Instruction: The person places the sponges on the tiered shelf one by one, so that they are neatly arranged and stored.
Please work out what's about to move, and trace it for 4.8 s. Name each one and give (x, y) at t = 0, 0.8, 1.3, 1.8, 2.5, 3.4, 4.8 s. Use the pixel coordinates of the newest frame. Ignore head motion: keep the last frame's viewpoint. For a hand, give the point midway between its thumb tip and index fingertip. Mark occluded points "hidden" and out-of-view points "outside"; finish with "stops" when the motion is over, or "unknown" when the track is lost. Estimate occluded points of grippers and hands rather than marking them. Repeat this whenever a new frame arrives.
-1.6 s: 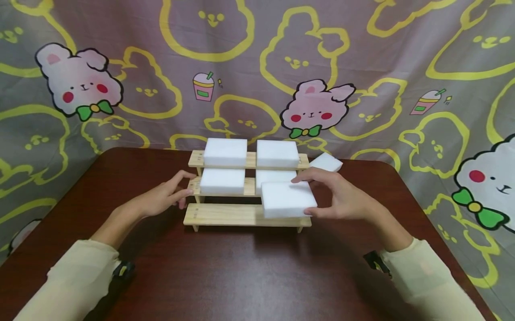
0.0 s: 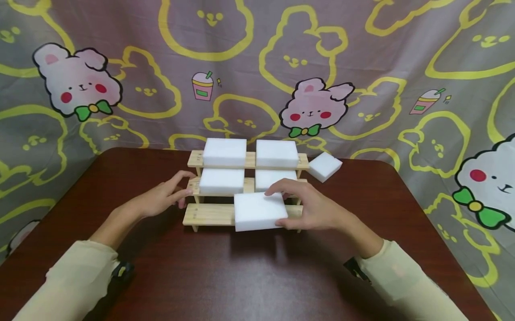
white rectangular sponge: (260, 211) (238, 218) (225, 218) (221, 217) (219, 217) (219, 217) (217, 210)
right hand: (270, 211) (250, 221) (237, 222) (231, 221) (231, 222) (233, 222) (231, 214)

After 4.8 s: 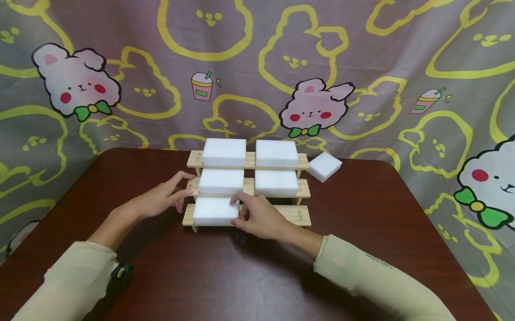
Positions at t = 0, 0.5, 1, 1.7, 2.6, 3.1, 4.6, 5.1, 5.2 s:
white rectangular sponge: (324, 167) (324, 167) (324, 167) (324, 167) (324, 167) (324, 166) (325, 172) (327, 177) (327, 177)
right hand: (230, 214) (230, 215) (230, 215) (235, 215) (300, 179) (326, 165) (333, 166) (333, 175) (334, 175)

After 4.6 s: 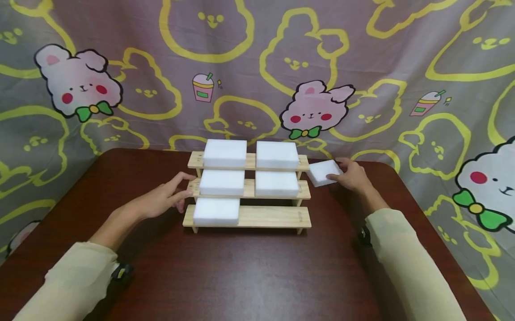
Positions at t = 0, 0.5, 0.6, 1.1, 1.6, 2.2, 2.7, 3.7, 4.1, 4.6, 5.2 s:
white rectangular sponge: (325, 173) (328, 179) (328, 179) (327, 178) (326, 177) (326, 172) (329, 168) (334, 158) (330, 155) (315, 170) (295, 194)
right hand: (334, 168) (334, 176) (334, 177) (334, 177) (333, 177) (336, 174) (338, 172) (343, 160) (339, 158) (326, 175) (308, 200)

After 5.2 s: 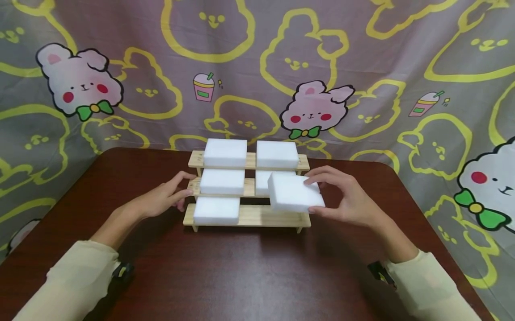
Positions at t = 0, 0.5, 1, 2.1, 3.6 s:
white rectangular sponge: (295, 193) (283, 212) (276, 224) (277, 219) (277, 211)
right hand: (308, 199) (294, 215) (287, 225) (289, 224) (290, 215)

